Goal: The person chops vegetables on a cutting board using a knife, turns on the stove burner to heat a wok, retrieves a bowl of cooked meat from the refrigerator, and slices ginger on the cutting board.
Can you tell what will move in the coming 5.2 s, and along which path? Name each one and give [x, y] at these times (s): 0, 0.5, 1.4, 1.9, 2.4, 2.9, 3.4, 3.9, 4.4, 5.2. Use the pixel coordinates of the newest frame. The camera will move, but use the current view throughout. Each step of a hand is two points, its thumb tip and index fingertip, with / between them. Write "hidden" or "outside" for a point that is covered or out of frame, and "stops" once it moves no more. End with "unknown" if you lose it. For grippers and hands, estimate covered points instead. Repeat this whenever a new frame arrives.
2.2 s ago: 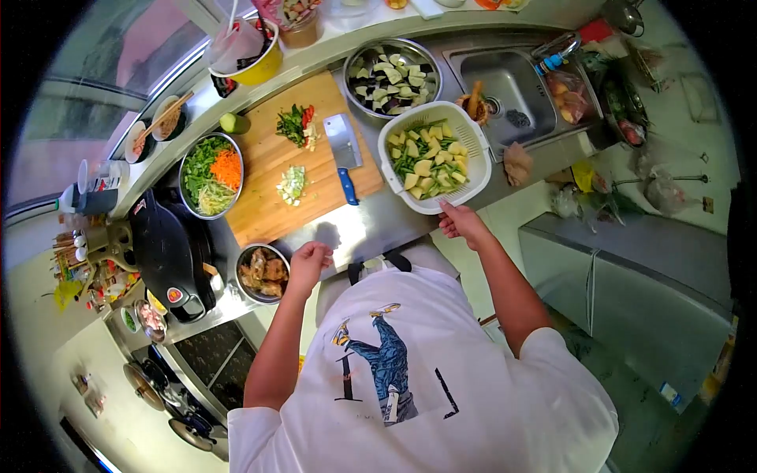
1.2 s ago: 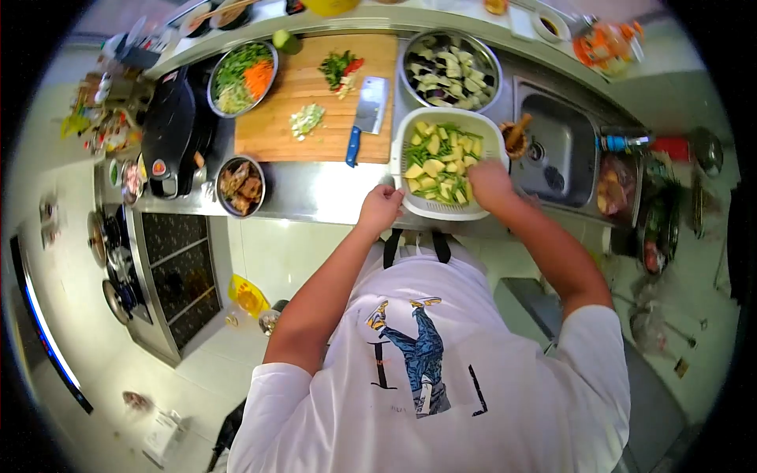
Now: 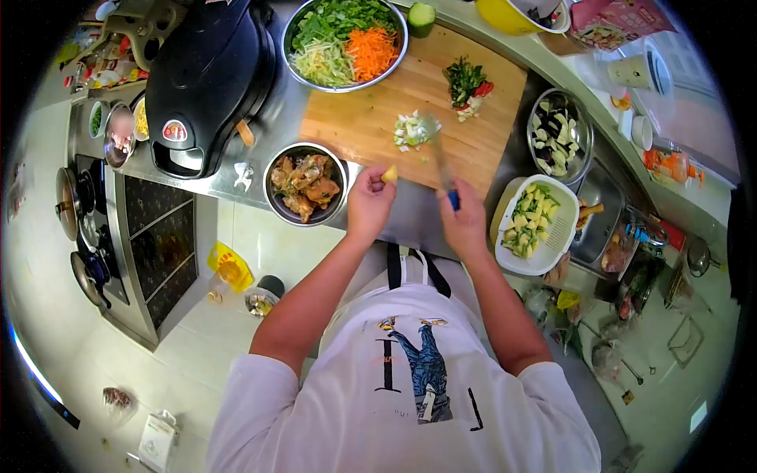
blue-handled cleaver: [439, 156] [411, 143] [389, 137] [386, 140] [383, 140] [391, 147] [373, 150] [379, 150] [374, 156] [392, 168]
yellow ginger chunk: [389, 175] [384, 147] [382, 144] [381, 145] [380, 147] [380, 148] [375, 156] [364, 147] [345, 121] [345, 121]
left hand: [397, 181]/[388, 172] [391, 152]/[379, 146] [384, 150]/[376, 153] [383, 151]/[376, 154] [384, 150]/[376, 153] [383, 151]/[373, 154] [385, 158]/[374, 154] [376, 151]/[363, 145] [343, 120]/[341, 115] [388, 152]/[384, 141]
right hand: [448, 194]/[461, 176] [426, 178]/[423, 165] [407, 171]/[407, 162] [405, 168]/[405, 160] [404, 166]/[406, 159] [413, 170]/[415, 166] [407, 176]/[404, 168] [410, 174]/[407, 166] [410, 179]/[411, 171] [419, 180]/[414, 166]

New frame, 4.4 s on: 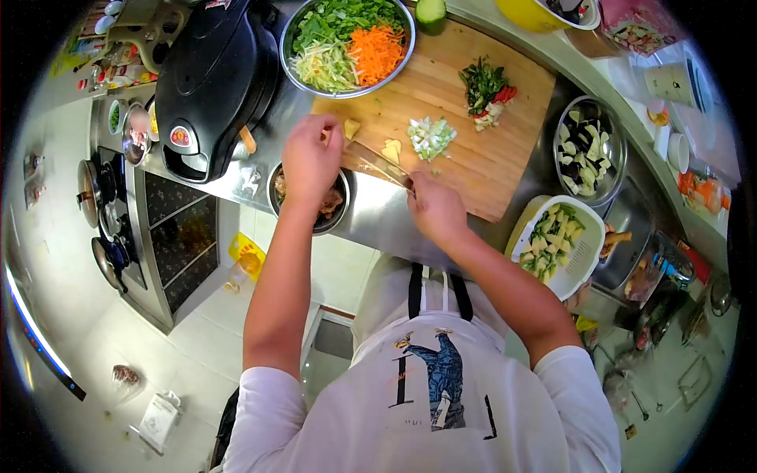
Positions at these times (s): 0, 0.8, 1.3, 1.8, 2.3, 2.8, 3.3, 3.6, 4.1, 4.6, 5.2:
blue-handled cleaver: [381, 166] [400, 181] [419, 201] [417, 165] [407, 156] [392, 151] [394, 151] [394, 155] [396, 153] [397, 159] [392, 155]
left hand: [339, 130]/[337, 125] [391, 164]/[387, 152] [381, 151]/[387, 138] [397, 163]/[388, 155] [395, 163]/[386, 159] [396, 164]/[386, 165] [395, 162]/[386, 165] [392, 163]/[385, 165] stops
right hand: [415, 194]/[417, 186] [424, 197]/[419, 181] [455, 235]/[458, 208] [426, 201]/[435, 189] [418, 193]/[424, 182] [421, 183]/[424, 177] [419, 183]/[422, 177] [419, 184]/[424, 180] [419, 185]/[423, 180] [422, 191]/[427, 187] [420, 190]/[423, 183]

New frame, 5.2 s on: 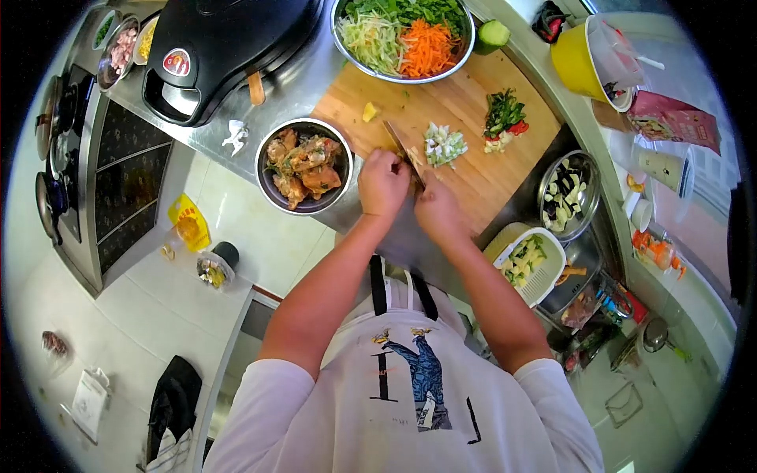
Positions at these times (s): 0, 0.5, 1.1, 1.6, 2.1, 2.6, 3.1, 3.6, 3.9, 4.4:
blue-handled cleaver: [403, 151] [403, 153] [403, 155] [411, 161] [404, 157] [407, 161] [414, 157] [418, 187] [412, 193] [409, 185]
thin ginger slices: hidden hidden hidden hidden hidden hidden [408, 162] [434, 180] [436, 176] [427, 169]
left hand: [401, 163]/[395, 164] [400, 162]/[396, 164] [399, 162]/[396, 164] [399, 162]/[395, 164] [400, 161]/[396, 164] [400, 163]/[396, 166] [400, 163]/[397, 158] [432, 156]/[416, 165] [440, 154]/[412, 169] [424, 111]/[415, 121]
right hand: [422, 193]/[426, 186] [420, 192]/[423, 182] [419, 193]/[423, 187] [427, 197]/[429, 189] [421, 196]/[421, 189] [423, 198]/[427, 192] [428, 196]/[433, 192] [426, 206]/[440, 196] [425, 211]/[437, 199] [430, 213]/[439, 206]

